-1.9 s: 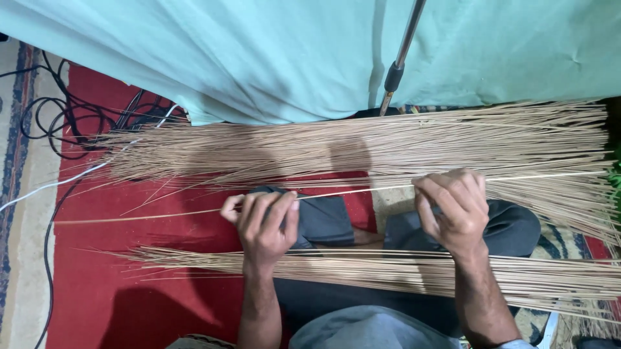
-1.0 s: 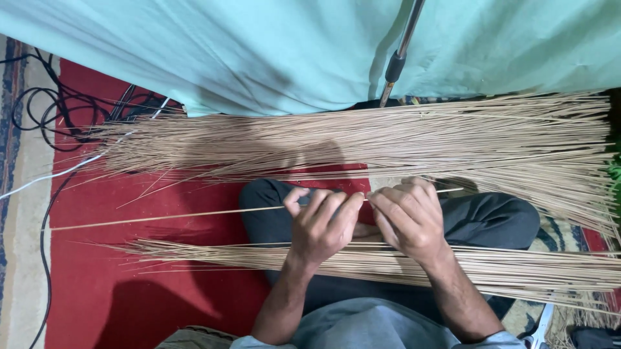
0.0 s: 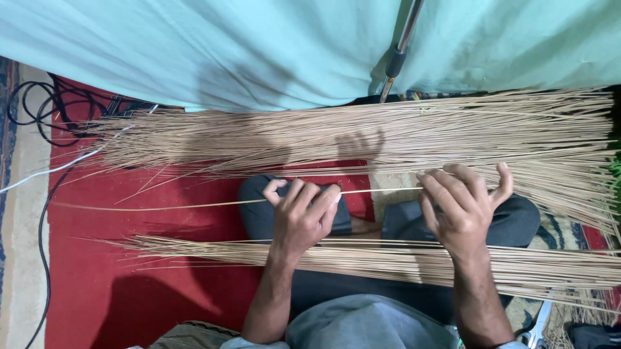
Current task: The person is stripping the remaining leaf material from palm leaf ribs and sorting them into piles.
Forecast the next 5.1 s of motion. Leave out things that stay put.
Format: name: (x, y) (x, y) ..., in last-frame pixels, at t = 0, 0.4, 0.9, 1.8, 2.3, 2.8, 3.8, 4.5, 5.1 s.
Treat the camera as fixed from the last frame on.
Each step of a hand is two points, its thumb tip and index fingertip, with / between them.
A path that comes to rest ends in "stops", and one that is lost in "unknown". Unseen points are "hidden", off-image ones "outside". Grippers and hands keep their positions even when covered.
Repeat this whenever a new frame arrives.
thin palm leaf rib: (250, 202) (281, 197) (336, 200) (377, 204) (390, 235) (390, 240) hidden hidden hidden
left hand: (331, 191)/(338, 187) (338, 194)/(340, 190) (357, 199)/(361, 197) (340, 205)/(341, 202) (309, 239)/(309, 240) (311, 243)/(315, 239) (321, 147)/(324, 141) (317, 146)/(316, 146) (308, 140)/(310, 134)
right hand: (421, 184)/(419, 177) (420, 192)/(418, 191) (389, 203)/(385, 201) (400, 205)/(398, 202) (410, 238)/(412, 235) (414, 244)/(409, 241) (389, 139)/(388, 134) (387, 138)/(390, 135) (409, 117)/(408, 118)

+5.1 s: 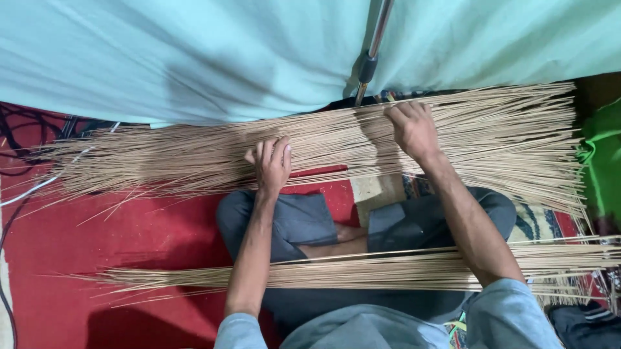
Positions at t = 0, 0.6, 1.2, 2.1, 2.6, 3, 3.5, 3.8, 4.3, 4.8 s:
thin palm leaf rib: (340, 122) (333, 144) (350, 203) (401, 220) (388, 234) (371, 230) (342, 243) (306, 239) (265, 243) (237, 250)
left hand: (288, 144)/(289, 138) (252, 176)/(263, 167) (260, 212)/(270, 199) (316, 228)/(322, 226) (329, 238)/(326, 223) (294, 236)/(296, 232) (338, 246)/(340, 242) (305, 240)/(307, 236) (315, 236)/(319, 236) (338, 242)/(342, 239)
right hand: (389, 114)/(388, 115) (416, 130)/(410, 122) (349, 204)/(342, 204) (351, 233)/(346, 221) (367, 238)/(362, 228) (389, 237)/(388, 226) (363, 249)/(361, 239) (393, 236)/(391, 227) (383, 236)/(381, 225) (363, 247)/(359, 236)

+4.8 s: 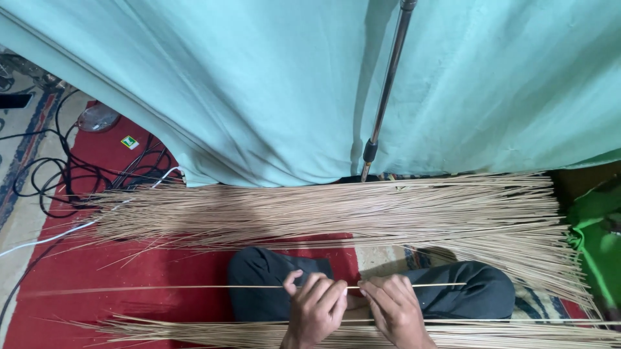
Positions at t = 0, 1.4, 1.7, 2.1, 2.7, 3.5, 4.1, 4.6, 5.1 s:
thin palm leaf rib: (247, 286) (259, 289) (277, 284) (304, 286) (329, 281) (387, 300) (376, 311) (369, 315) hidden
left hand: (342, 288)/(346, 285) (336, 285)/(339, 280) (341, 285)/(344, 279) (332, 289)/(336, 286) (326, 283)/(330, 281) (292, 309)/(295, 305) (292, 309)/(294, 298) (307, 299)/(309, 287) (309, 212)/(312, 207)
right hand: (365, 296)/(362, 285) (403, 287)/(401, 274) (393, 290)/(391, 278) (395, 290)/(393, 279) (405, 286)/(405, 276) (436, 311)/(430, 301) (403, 320)/(396, 311) (386, 315)/(379, 307) (370, 208)/(371, 202)

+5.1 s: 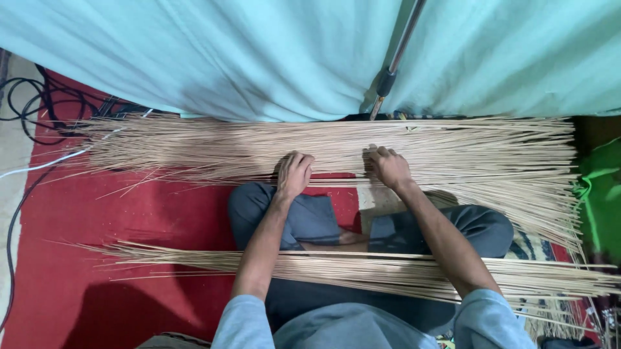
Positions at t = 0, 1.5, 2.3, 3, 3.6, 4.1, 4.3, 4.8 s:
thin palm leaf rib: hidden (356, 160) (375, 206) (363, 207) (324, 211) (279, 218) (267, 218) (253, 218)
left hand: (310, 166)/(313, 161) (266, 175)/(274, 169) (311, 209)/(319, 204) (317, 206)/(324, 203) (335, 211)/(342, 208) (352, 220)/(355, 206) (329, 214)/(334, 211) (299, 214)/(302, 211)
right hand: (373, 164)/(373, 158) (445, 158)/(440, 149) (368, 208)/(361, 205) (378, 209)/(374, 206) (371, 211)/(366, 210) (372, 213)/(367, 213) (382, 213)/(376, 212) (406, 200)/(400, 201)

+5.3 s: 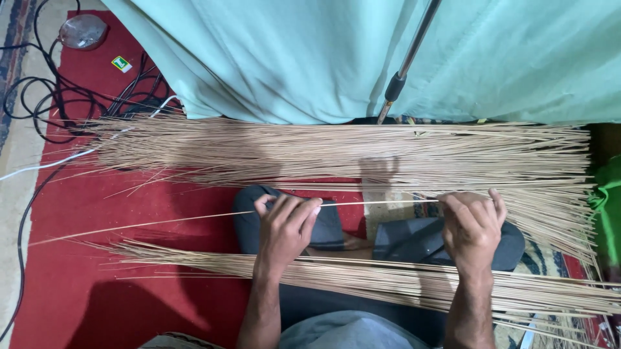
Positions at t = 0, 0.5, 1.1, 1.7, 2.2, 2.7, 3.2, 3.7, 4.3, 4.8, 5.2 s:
thin palm leaf rib: (267, 210) (319, 207) (368, 219) (383, 234) (376, 258) hidden hidden hidden hidden hidden hidden
thin palm leaf rib: hidden hidden hidden hidden hidden hidden hidden hidden (363, 140) (350, 174) (352, 190)
left hand: (318, 209)/(321, 203) (336, 211)/(338, 207) (340, 223)/(342, 218) (332, 231)/(335, 226) (294, 256)/(299, 252) (317, 207)/(321, 204) (329, 164)/(332, 159) (323, 161)/(326, 159) (307, 147)/(310, 138) (250, 184)/(257, 176) (300, 195)/(307, 189)
right hand: (448, 200)/(440, 197) (422, 205)/(413, 203) (411, 223)/(403, 217) (399, 243)/(395, 233) (403, 267)/(395, 260) (405, 224)/(401, 217) (385, 163)/(383, 156) (393, 157)/(392, 155) (442, 146)/(428, 142) (418, 180)/(415, 173) (391, 198)/(385, 189)

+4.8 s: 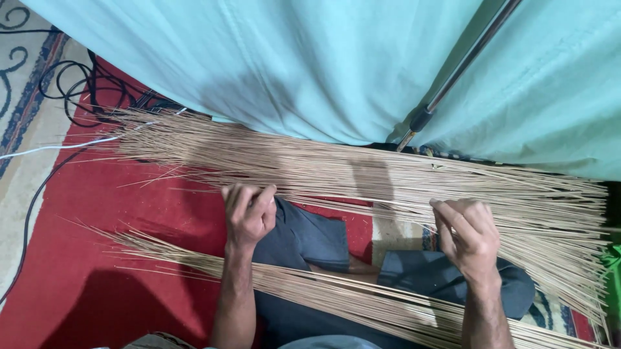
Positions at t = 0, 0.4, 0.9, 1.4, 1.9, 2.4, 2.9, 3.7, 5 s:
thin palm leaf rib: (369, 197) (370, 213) (366, 207) (348, 215) (317, 215) (293, 214) (266, 205) (310, 214) (395, 252)
left hand: (267, 192)/(276, 186) (317, 210)/(325, 206) (328, 214)/(329, 201) (333, 210)/(341, 212) (361, 218)/(366, 218) (372, 228)/(372, 218) (331, 216)/(334, 212) (358, 225)/(365, 222) (354, 243)/(358, 237)
right hand: (435, 211)/(434, 204) (408, 226)/(404, 217) (420, 231)/(418, 225) (422, 230)/(423, 222) (392, 235)/(391, 227) (400, 229)/(399, 223) (419, 229)/(416, 223) (404, 239)/(402, 232) (405, 262)/(404, 254)

